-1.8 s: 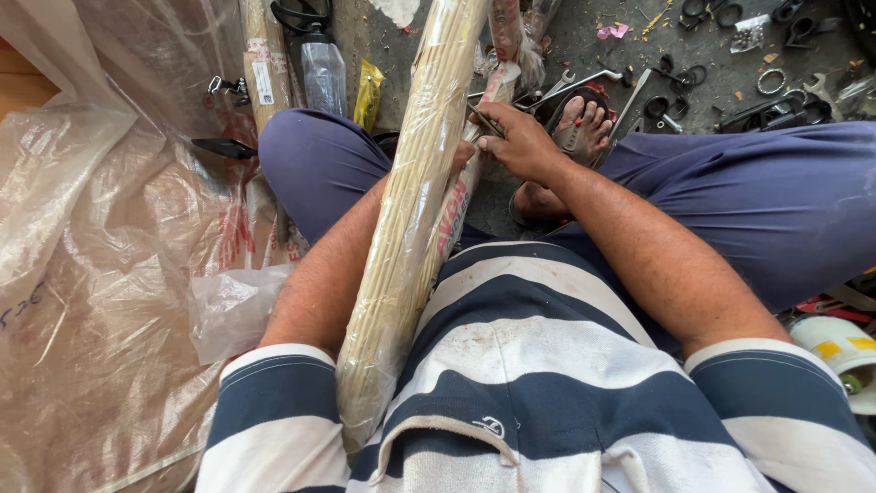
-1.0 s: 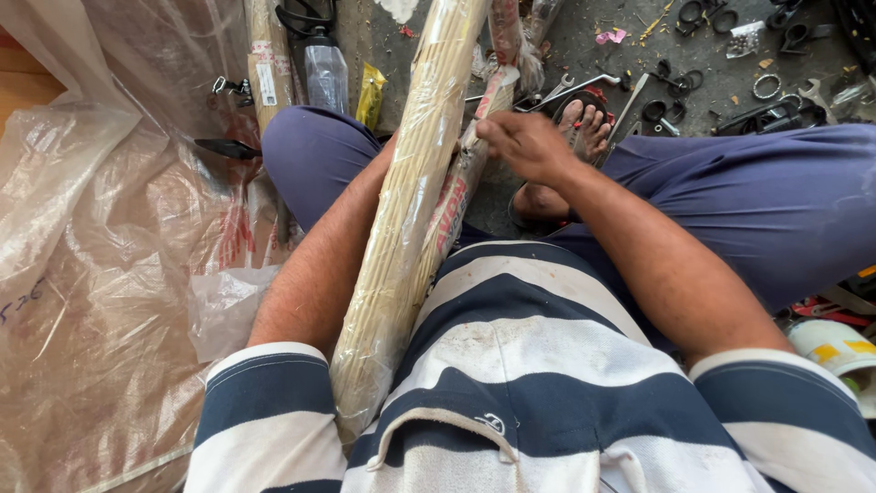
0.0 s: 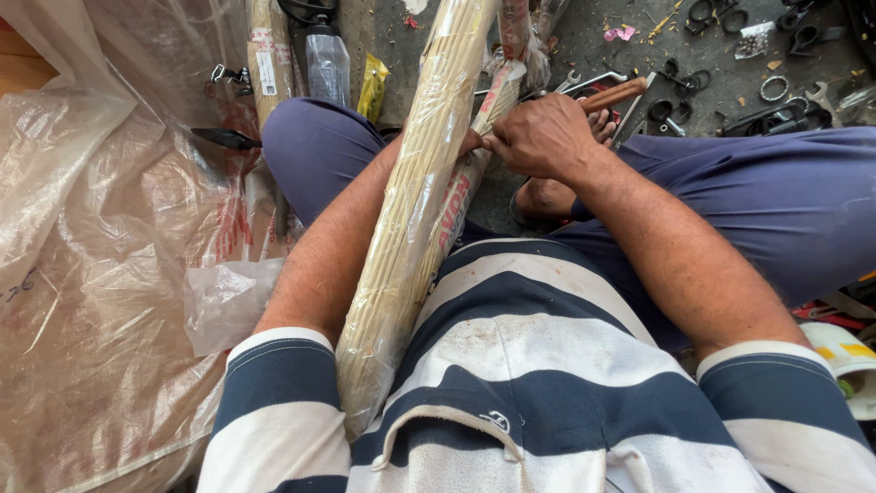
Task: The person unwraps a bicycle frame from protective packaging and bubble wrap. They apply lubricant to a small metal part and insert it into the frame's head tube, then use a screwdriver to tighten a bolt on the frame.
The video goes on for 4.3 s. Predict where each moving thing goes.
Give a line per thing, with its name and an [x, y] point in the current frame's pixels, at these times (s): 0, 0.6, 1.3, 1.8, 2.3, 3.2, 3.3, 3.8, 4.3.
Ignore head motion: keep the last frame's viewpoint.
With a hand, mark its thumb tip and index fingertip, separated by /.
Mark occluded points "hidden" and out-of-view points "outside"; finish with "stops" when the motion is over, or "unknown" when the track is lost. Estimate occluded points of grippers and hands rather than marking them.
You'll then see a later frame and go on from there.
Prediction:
orange-handled screwdriver: [589, 104] [577, 95] [584, 127] [597, 90] [595, 100] [571, 160] [584, 47] [506, 30] [498, 27]
left hand: [477, 142]/[472, 125] [475, 137]/[474, 122] [465, 145]/[457, 114] [460, 138]/[459, 128] [458, 142]/[455, 132] [480, 117]/[480, 109] [487, 114]/[495, 104] [479, 129]/[484, 111] [478, 135]/[480, 107]
right hand: [484, 141]/[515, 145] [483, 148]/[502, 147] [484, 170]/[507, 165] [493, 151]/[518, 146] [509, 160]/[509, 159] [509, 99]/[496, 101] [586, 27]/[527, 68] [499, 49]/outside [484, 47]/outside

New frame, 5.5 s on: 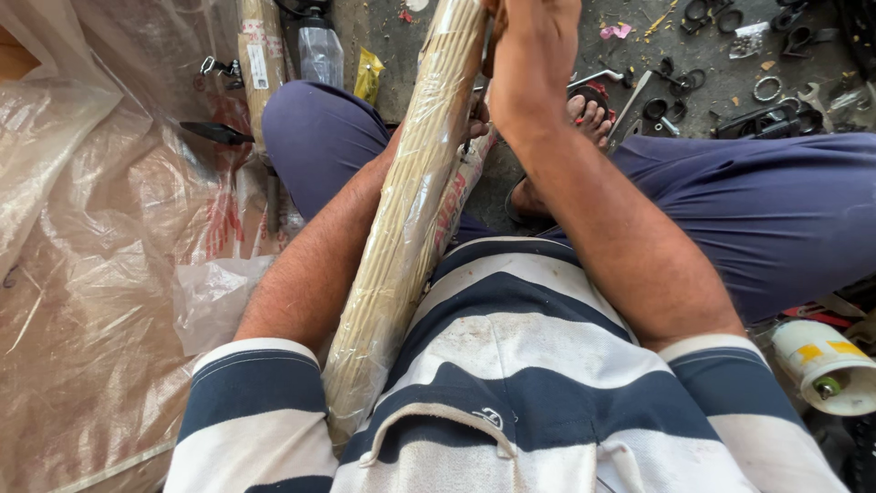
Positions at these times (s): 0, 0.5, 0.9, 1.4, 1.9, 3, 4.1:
orange-handled screwdriver: [491, 48] [496, 52] [496, 43] [567, 60] hidden hidden hidden
left hand: [472, 119]/[481, 105] [471, 126]/[476, 110] [461, 109]/[476, 102] [454, 125]/[463, 117] [467, 103]/[482, 103] [458, 110]/[469, 112] [427, 3]/outside
right hand: outside/[501, 11] outside/[500, 22] outside/[509, 12] [617, 62]/[639, 8] [375, 18]/[393, 37] [402, 8]/[417, 9] outside

